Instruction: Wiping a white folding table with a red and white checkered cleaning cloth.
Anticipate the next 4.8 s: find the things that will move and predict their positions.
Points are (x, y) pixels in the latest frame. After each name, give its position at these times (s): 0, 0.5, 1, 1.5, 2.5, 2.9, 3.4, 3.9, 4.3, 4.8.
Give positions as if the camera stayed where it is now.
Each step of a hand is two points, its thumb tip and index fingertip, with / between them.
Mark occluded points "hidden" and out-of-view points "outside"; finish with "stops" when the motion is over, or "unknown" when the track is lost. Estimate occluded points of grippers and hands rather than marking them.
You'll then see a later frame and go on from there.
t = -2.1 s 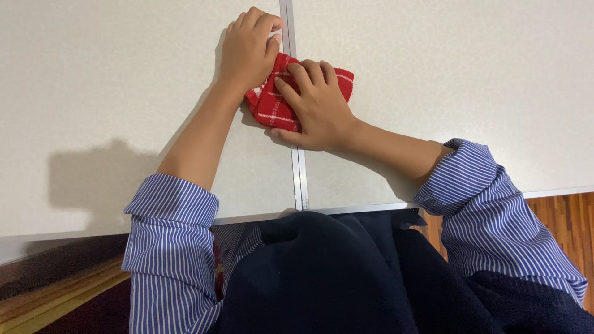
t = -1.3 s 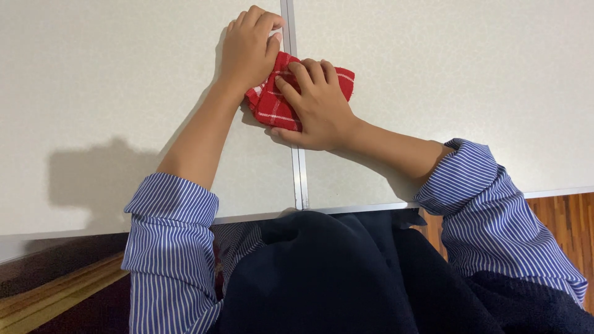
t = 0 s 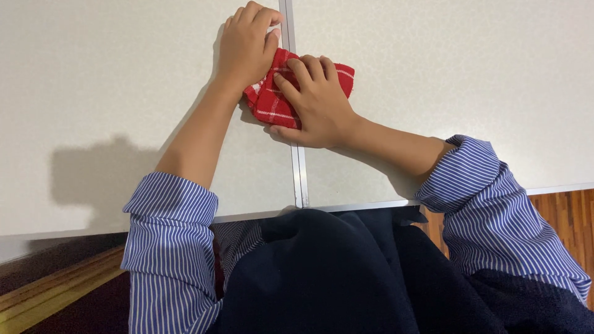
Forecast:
left hand: (276, 31)/(278, 21) (273, 30)/(276, 21) (270, 20)/(265, 16) (271, 28)/(272, 17) (274, 24)/(277, 15) stops

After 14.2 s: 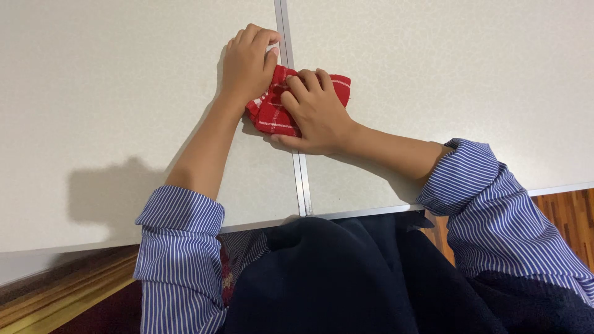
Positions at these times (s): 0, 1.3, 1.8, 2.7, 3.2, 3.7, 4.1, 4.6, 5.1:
right hand: (273, 138)/(287, 100) (272, 142)/(283, 102) (272, 142)/(281, 101) (273, 142)/(281, 99) (273, 142)/(280, 97) stops

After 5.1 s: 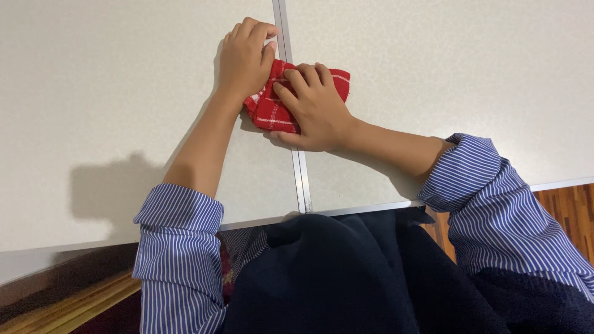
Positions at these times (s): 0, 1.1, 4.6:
left hand: (273, 44)/(274, 34) (273, 45)/(275, 36) (270, 54)/(265, 62)

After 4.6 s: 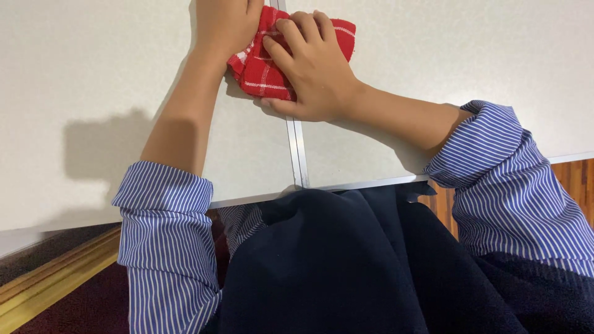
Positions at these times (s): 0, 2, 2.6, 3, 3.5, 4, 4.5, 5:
left hand: outside/(251, 1) outside outside outside outside stops

